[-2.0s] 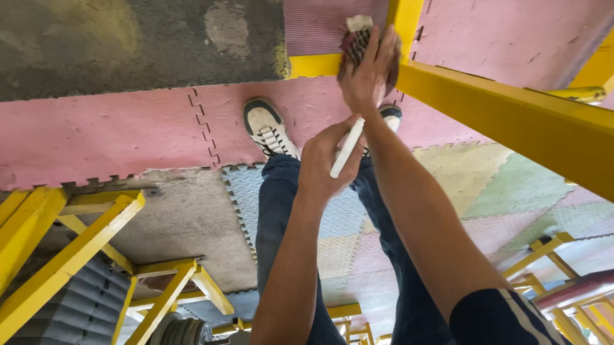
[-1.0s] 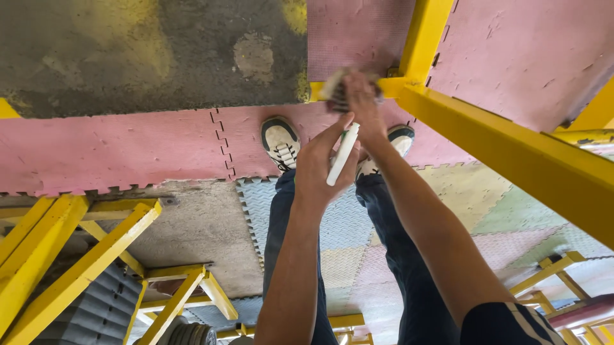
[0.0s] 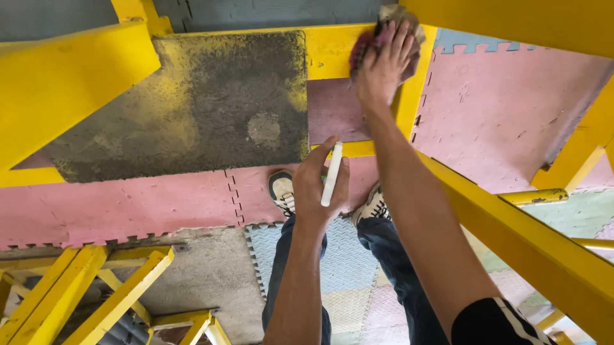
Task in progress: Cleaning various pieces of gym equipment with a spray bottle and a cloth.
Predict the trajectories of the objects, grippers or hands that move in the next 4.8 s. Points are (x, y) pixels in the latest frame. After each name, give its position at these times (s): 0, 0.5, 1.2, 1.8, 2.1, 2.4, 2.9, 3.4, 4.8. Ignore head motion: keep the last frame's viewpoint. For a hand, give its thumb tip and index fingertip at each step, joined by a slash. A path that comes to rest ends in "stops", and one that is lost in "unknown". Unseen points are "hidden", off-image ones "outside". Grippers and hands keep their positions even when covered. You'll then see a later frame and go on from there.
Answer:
green spray bottle with white nozzle: (330, 181) (334, 183) (349, 181) (357, 223) (346, 263) (371, 238) (442, 100) (381, 127) hidden
checkered red and brown cloth: (386, 43) (407, 61) (404, 75) (382, 80) (373, 91) (463, 44) outside outside hidden
left hand: (342, 162)/(333, 136) (349, 162)/(339, 140) (366, 160)/(357, 140) (372, 199)/(366, 177) (369, 231)/(359, 199) (400, 210)/(395, 171) (468, 85)/(443, 60) (405, 104)/(375, 71) unknown
right hand: (371, 47)/(388, 16) (387, 71)/(406, 46) (407, 71)/(431, 70) (393, 77)/(399, 68) (386, 96)/(388, 80) (479, 26)/(463, 18) outside (435, 22)/outside unknown

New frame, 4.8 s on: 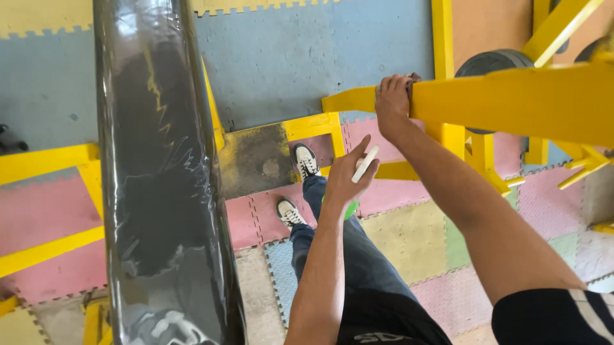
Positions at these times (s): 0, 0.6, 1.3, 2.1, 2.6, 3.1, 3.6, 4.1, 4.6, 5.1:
green spray bottle with white nozzle: (361, 172) (381, 222) (404, 294) (475, 261) (535, 262) (523, 251) (528, 207) (543, 177) (595, 174) (557, 226)
checkered red and brown cloth: (407, 90) (433, 148) (452, 164) (501, 114) (565, 115) (551, 116) (469, 121) (439, 83) (441, 67) (426, 131)
left hand: (377, 162)/(368, 135) (402, 214)/(403, 177) (432, 280)/(436, 254) (507, 249)/(497, 225) (570, 242)/(548, 220) (556, 229)/(538, 209) (563, 185)/(546, 165) (568, 149)/(547, 142) (610, 144)/(591, 143) (569, 200)/(552, 192)
right hand: (393, 106)/(388, 85) (418, 177)/(413, 153) (423, 185)/(461, 155) (526, 103)/(502, 103) (545, 148)/(558, 121) (536, 142)/(574, 69) (465, 126)/(476, 67) (442, 98)/(434, 64) (441, 84)/(437, 52) (430, 146)/(418, 128)

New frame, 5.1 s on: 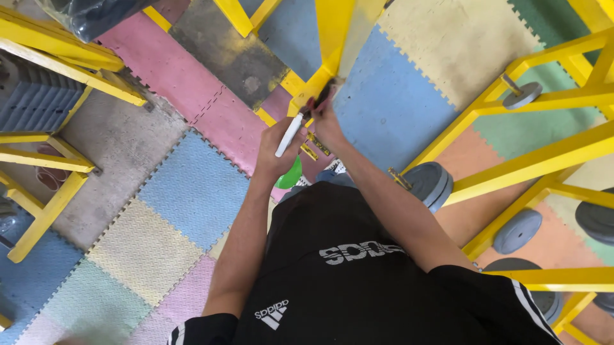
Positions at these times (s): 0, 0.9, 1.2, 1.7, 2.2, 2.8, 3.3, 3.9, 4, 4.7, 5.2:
green spray bottle with white nozzle: (286, 143) (262, 181) (267, 192) (278, 203) (302, 210) (294, 188) (284, 177) (281, 189) (282, 190) (289, 194) (282, 192)
checkered red and brown cloth: (321, 97) (305, 137) (307, 117) (332, 127) (310, 131) (317, 143) (301, 142) (303, 139) (302, 139) (309, 142) (288, 144)
left hand: (305, 129)/(305, 123) (274, 168)/(277, 160) (280, 179)/(280, 173) (289, 188)/(288, 183) (308, 195)/(307, 191) (299, 178)/(297, 173) (289, 168)/(282, 158) (285, 179)/(277, 170) (285, 179)/(278, 171) (290, 182)/(288, 180) (282, 182)/(280, 179)
right hand: (314, 107)/(320, 91) (308, 138)/(302, 132) (305, 123)/(306, 112) (331, 134)/(328, 130) (313, 138)/(319, 122) (323, 154)/(320, 135) (306, 136)/(302, 135) (297, 142)/(300, 133) (299, 140)/(305, 127) (305, 149)/(312, 134) (291, 160)/(280, 154)

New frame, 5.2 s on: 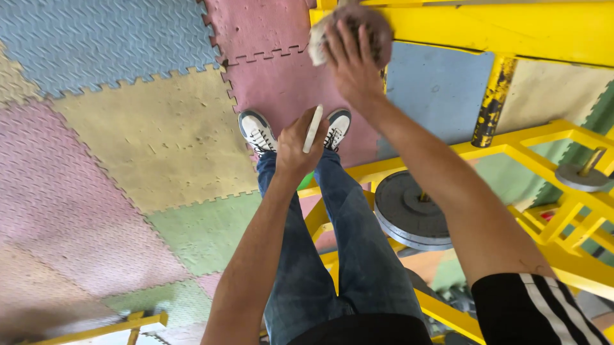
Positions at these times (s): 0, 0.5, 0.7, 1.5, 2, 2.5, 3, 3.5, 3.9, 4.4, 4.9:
green spray bottle with white nozzle: (311, 137) (301, 114) (301, 109) (298, 149) (311, 332) outside outside outside outside outside outside
checkered red and brown cloth: (353, 36) (349, 19) (345, 20) (355, 66) (448, 178) (557, 273) outside outside outside outside outside
left hand: (325, 120)/(319, 108) (313, 101)/(307, 87) (313, 97)/(305, 84) (321, 130)/(314, 118) (371, 326)/(364, 281) outside outside outside outside outside unknown
right hand: (332, 68)/(323, 43) (353, 43)/(346, 29) (344, 47)/(342, 34) (366, 70)/(351, 31) (453, 183)/(473, 136) (574, 282)/outside outside outside outside outside outside

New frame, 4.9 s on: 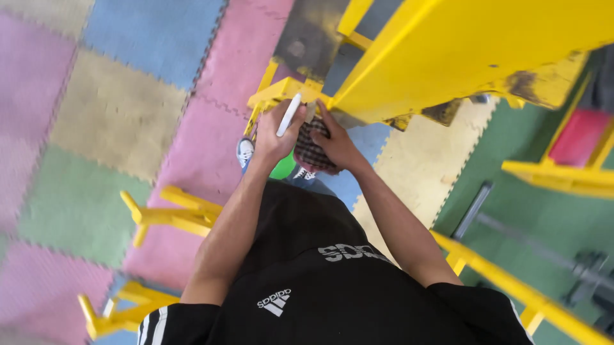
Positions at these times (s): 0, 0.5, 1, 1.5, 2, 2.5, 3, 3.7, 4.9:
green spray bottle with white nozzle: (286, 124) (275, 156) (292, 181) (337, 188) (344, 195) (343, 189) (338, 184) (321, 174) (330, 187)
checkered red and brown cloth: (314, 145) (316, 141) (329, 151) (377, 177) (365, 145) (332, 113) (324, 118) (318, 120) (325, 115)
left hand: (303, 111)/(299, 111) (286, 140)/(284, 139) (302, 165)/(298, 162) (345, 180)/(338, 172) (348, 189)/(331, 175) (342, 183)/(329, 176) (337, 179)/(326, 174) (321, 170)/(312, 165) (329, 184)/(319, 176)
right hand: (311, 136)/(317, 104) (314, 133)/(320, 93) (332, 150)/(325, 122) (381, 176)/(373, 160) (362, 161)/(343, 161) (336, 121)/(317, 118) (322, 122)/(312, 118) (313, 126)/(306, 123) (327, 128)/(321, 121)

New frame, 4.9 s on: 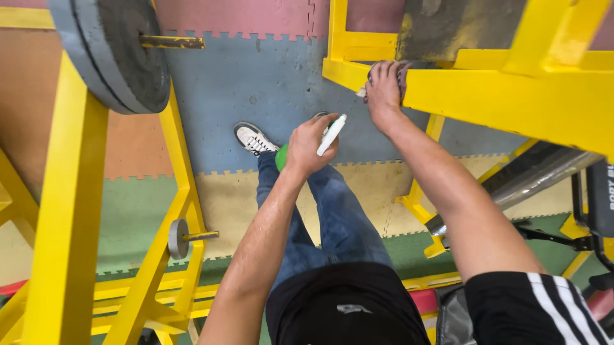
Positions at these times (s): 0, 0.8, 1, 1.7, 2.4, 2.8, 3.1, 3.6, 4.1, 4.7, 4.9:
green spray bottle with white nozzle: (327, 141) (147, 241) (100, 267) (121, 291) outside outside outside outside (55, 312) outside outside
checkered red and brown cloth: (391, 80) (209, 128) (126, 162) (69, 144) (68, 241) (60, 328) (88, 181) (63, 262) (105, 102) (72, 212) (90, 140)
left hand: (332, 138)/(337, 115) (147, 225)/(121, 207) (90, 255)/(80, 240) (99, 286)/(78, 289) outside outside outside outside (41, 305)/(26, 296) outside outside
right hand: (374, 91)/(378, 78) (226, 146)/(171, 85) (145, 177)/(81, 141) (75, 158)/(34, 142) (65, 267)/(56, 248) (53, 317)/(24, 333) (74, 181)/(52, 179) (71, 257)/(50, 267) (93, 109)/(80, 90) (96, 202)/(43, 214) (105, 133)/(66, 140)

